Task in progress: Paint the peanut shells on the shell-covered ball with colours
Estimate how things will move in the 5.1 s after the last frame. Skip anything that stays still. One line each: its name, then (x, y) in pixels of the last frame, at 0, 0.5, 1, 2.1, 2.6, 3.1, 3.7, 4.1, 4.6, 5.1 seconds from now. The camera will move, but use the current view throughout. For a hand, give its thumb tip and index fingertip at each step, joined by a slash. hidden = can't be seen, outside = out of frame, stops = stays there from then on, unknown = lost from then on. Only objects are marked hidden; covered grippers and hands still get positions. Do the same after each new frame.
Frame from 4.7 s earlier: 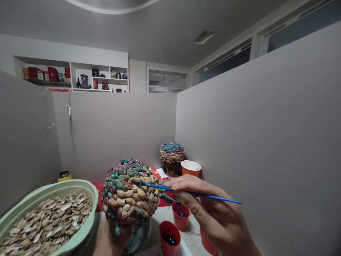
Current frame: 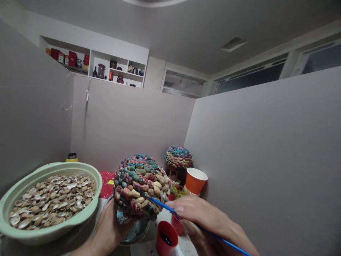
peanut-shell-covered ball: (142, 186) (140, 186) (138, 186) (131, 182) (130, 181) (125, 180) (137, 183) (141, 186) stops
blue paintbrush: (193, 222) (218, 219) (217, 209) (219, 230) (220, 230) (240, 237) (237, 202) (201, 200) (190, 200) (215, 207)
left hand: (130, 215)/(128, 196) (130, 212)/(127, 197) (129, 212)/(126, 198) (128, 211)/(123, 203) (127, 211)/(122, 206) (124, 208)/(119, 200) (130, 210)/(126, 205) (131, 211)/(128, 197) stops
right hand: (182, 218)/(174, 214) (194, 209)/(188, 208) (196, 202)/(193, 201) (216, 229)/(219, 242) (215, 223)/(216, 234) (234, 226)/(231, 221) (243, 196)/(234, 199) (190, 194)/(185, 194) (174, 195)/(170, 194) (194, 199)/(191, 199)

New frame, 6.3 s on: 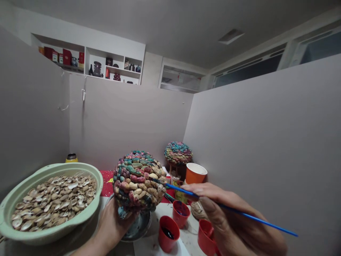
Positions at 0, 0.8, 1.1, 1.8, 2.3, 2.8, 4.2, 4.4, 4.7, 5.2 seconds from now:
peanut-shell-covered ball: (140, 181) (135, 183) (134, 182) (133, 182) (133, 183) (132, 182) (124, 187) (122, 188) stops
blue paintbrush: (224, 207) (217, 208) (221, 210) (212, 213) (208, 201) (208, 195) (290, 218) (281, 219) (243, 206) (235, 200)
left hand: (135, 207)/(129, 193) (128, 210)/(127, 197) (128, 209)/(126, 197) (128, 208)/(126, 195) (129, 209)/(127, 194) (127, 209)/(126, 199) (123, 207)/(126, 201) (120, 211)/(125, 207) (113, 218)/(122, 213) (116, 214)/(126, 210)
right hand: (199, 197)/(196, 195) (195, 205)/(195, 196) (200, 206)/(196, 195) (193, 212)/(187, 203) (189, 199)/(189, 193) (194, 192)/(188, 186) (260, 211)/(261, 205) (246, 211)/(250, 207) (216, 201)/(223, 200) (213, 196)/(215, 196)

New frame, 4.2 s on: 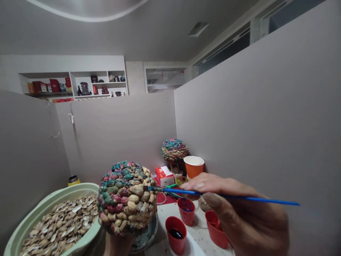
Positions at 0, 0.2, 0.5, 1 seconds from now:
blue paintbrush: (222, 196) (219, 198) (199, 194) (198, 189)
left hand: (130, 220)/(132, 213) (129, 225)/(133, 219) (123, 234)/(131, 227) (125, 229)/(134, 222)
right hand: (207, 195)/(200, 190) (199, 198)/(195, 194) (182, 194)/(181, 192) (183, 190)/(180, 190)

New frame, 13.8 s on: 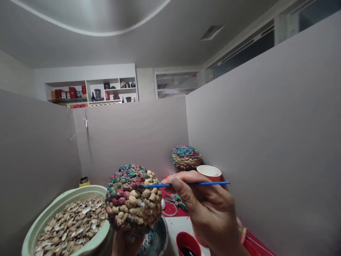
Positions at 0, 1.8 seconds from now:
blue paintbrush: (182, 185) (190, 175)
left hand: (142, 228)/(139, 220) (135, 219)/(131, 209)
right hand: (171, 180)/(168, 185) (179, 168)/(182, 181)

